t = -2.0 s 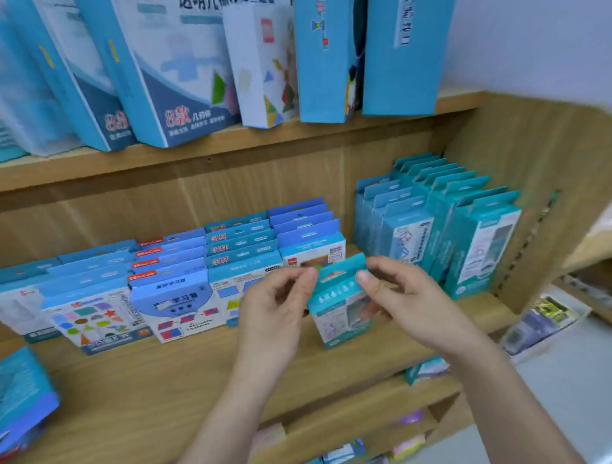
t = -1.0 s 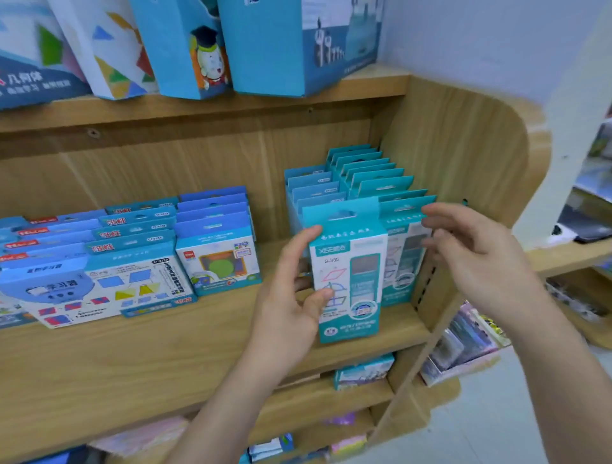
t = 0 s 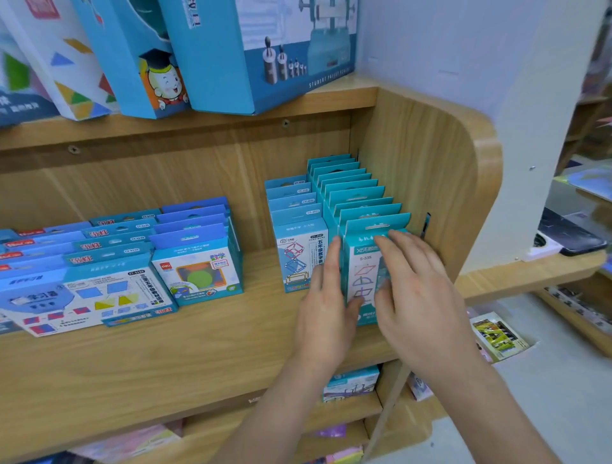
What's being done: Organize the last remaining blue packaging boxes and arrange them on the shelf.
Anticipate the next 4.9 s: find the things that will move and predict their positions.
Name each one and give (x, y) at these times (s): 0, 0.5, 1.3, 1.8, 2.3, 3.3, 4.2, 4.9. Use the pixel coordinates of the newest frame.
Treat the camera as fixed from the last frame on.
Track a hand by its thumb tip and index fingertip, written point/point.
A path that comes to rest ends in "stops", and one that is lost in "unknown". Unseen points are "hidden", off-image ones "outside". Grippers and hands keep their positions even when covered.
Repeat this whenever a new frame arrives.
left hand: (362, 293)/(336, 233) (365, 292)/(330, 236) (108, 375)/(139, 348) outside outside outside outside outside
right hand: (385, 283)/(383, 240) (382, 271)/(369, 233) (208, 313)/(185, 301) outside outside outside outside outside

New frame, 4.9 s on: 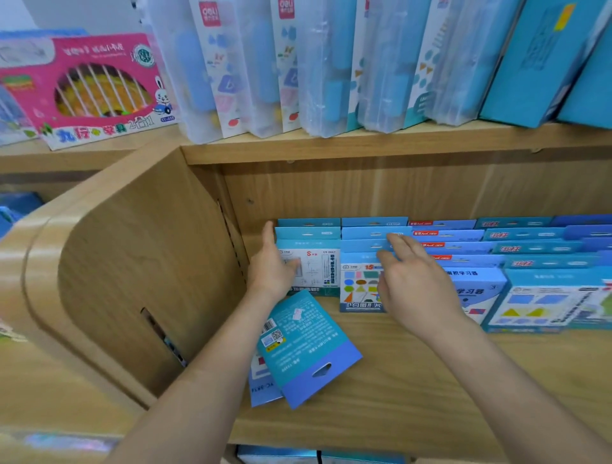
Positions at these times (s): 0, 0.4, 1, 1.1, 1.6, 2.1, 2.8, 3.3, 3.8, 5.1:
blue-topped Deli box with green circle picture: (306, 347) (306, 347) (298, 341) (296, 338) (308, 336) (333, 346) (430, 376) outside outside outside
left hand: (297, 259)/(267, 218) (289, 302)/(296, 271) (306, 393)/(318, 336) (283, 399)/(304, 351) (245, 311)/(239, 279) (302, 366)/(293, 329) (401, 400)/(396, 361) outside outside (576, 330)/(565, 258)
right hand: (392, 290)/(388, 265) (404, 284)/(397, 252) (338, 349)/(331, 324) (334, 343)/(328, 324) (323, 321)/(322, 299) (350, 330)/(350, 291) (508, 396)/(478, 366) outside outside outside

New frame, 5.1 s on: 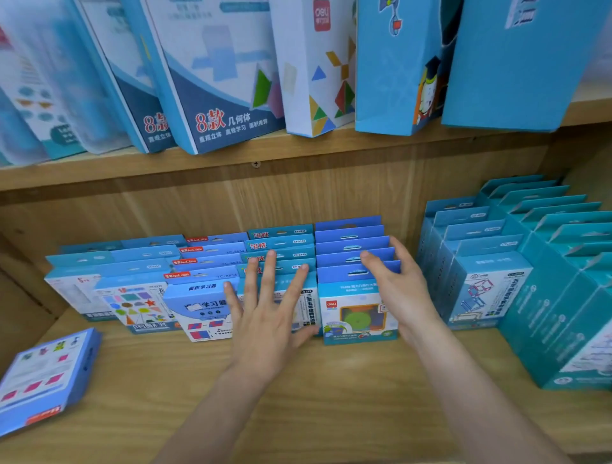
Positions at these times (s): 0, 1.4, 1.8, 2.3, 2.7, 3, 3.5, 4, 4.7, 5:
blue and white box with pink area diagrams: (44, 379) (44, 379) (59, 372) (21, 395) (50, 408) (97, 384) (215, 320) (217, 319) (217, 321) (210, 323)
left hand: (315, 332)/(297, 264) (44, 444)/(56, 398) outside/(17, 385) outside outside outside (163, 325)/(162, 295) (180, 317)/(154, 270) (160, 308)/(130, 261) (52, 255)/(37, 251)
right hand: (361, 252)/(381, 233) (173, 412)/(154, 404) (62, 449)/(50, 421) outside (13, 421)/(25, 414) (86, 420)/(93, 399) (231, 343)/(238, 296) (239, 323)/(228, 280) (228, 331)/(224, 278) (167, 325)/(165, 259)

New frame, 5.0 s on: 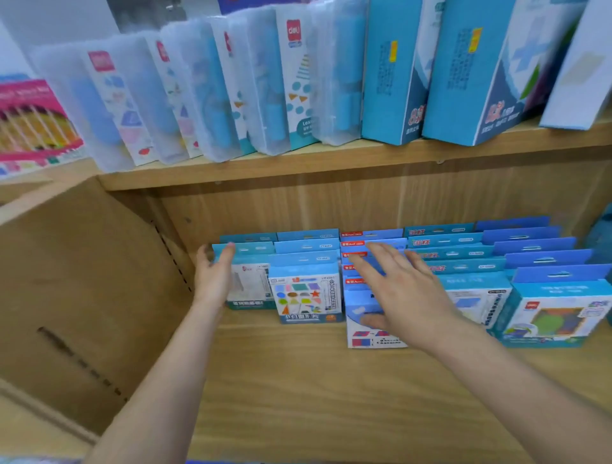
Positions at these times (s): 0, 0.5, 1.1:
left hand: (232, 243)/(208, 239) (236, 252)/(217, 253) (298, 282)/(277, 267)
right hand: (357, 315)/(351, 251) (352, 313)/(339, 250) (343, 312)/(340, 252)

